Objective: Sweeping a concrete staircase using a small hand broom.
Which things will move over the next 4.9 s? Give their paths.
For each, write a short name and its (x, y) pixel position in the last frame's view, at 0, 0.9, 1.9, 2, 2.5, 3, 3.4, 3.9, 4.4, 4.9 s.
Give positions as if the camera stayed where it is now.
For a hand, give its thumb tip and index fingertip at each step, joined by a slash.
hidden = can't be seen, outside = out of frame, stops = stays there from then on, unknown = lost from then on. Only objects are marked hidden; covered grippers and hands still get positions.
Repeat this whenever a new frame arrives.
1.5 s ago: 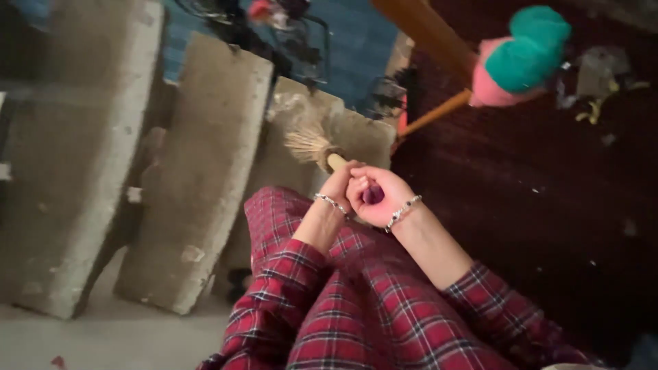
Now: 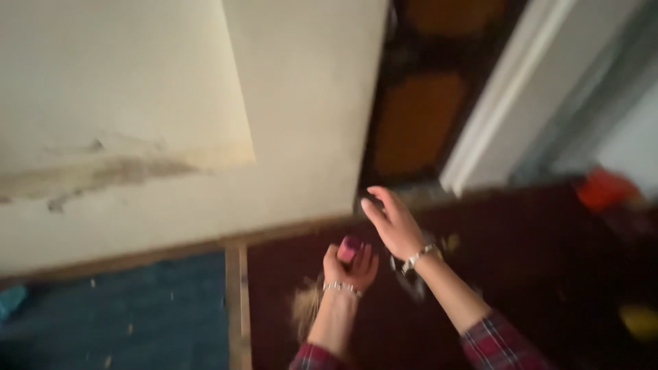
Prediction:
straw hand broom with pink-tipped handle: (327, 283) (246, 45) (257, 71) (260, 82) (276, 169) (339, 305) outside outside outside hidden
left hand: (337, 246)/(350, 244) outside (245, 36)/(249, 35) (244, 49)/(248, 46) (257, 159)/(258, 149) (316, 292)/(316, 281) outside outside outside unknown
right hand: (367, 203)/(369, 195) outside outside outside (252, 93)/(242, 109) (295, 272)/(298, 275) outside outside outside unknown

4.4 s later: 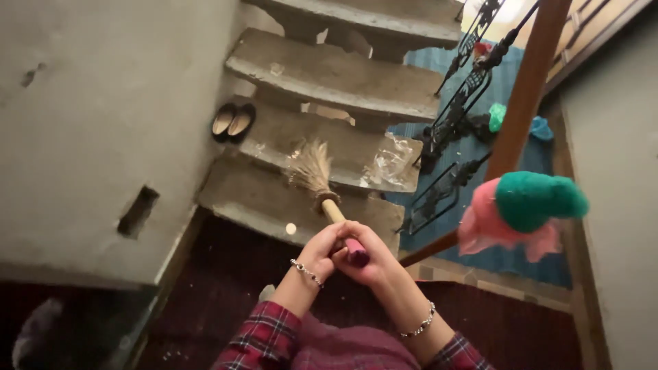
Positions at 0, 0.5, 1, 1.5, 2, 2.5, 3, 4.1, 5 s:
straw hand broom with pink-tipped handle: (327, 202) (265, 132) (265, 146) (286, 146) (350, 149) (367, 154) (368, 159) (276, 125) (260, 73)
crumpled clear plastic wrapper: (393, 159) (393, 159) (393, 159) (425, 161) (447, 264) stops
left hand: (347, 220)/(351, 226) (266, 174)/(273, 176) (296, 180)/(297, 186) (290, 183)/(289, 188) (356, 195)/(356, 200) (362, 192)/(358, 198) (360, 199)/(356, 206) (274, 161)/(273, 168) (197, 68)/(216, 72)
right hand: (342, 229)/(342, 232) (248, 176)/(250, 178) (285, 176)/(289, 178) (267, 182)/(269, 183) (329, 180)/(329, 182) (347, 178)/(345, 179) (339, 188)/(340, 190) (249, 150)/(253, 153) (275, 79)/(273, 82)

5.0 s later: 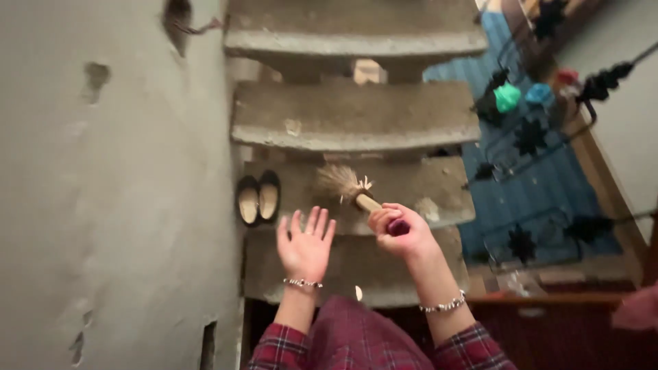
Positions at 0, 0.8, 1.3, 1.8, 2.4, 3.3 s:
straw hand broom with pink-tipped handle: (362, 199) (340, 210) (337, 205) (339, 203) (340, 199) (335, 218)
left hand: (289, 220)/(308, 214) (263, 232)/(286, 208) (270, 230)/(289, 208) (279, 228)/(301, 207) (237, 232)/(274, 190) (313, 235)/(335, 235)
right hand: (385, 204)/(385, 209) (347, 203)/(352, 210) (339, 198)/(343, 202) (340, 197)/(348, 202) (355, 188)/(356, 198) (351, 221)/(347, 231)

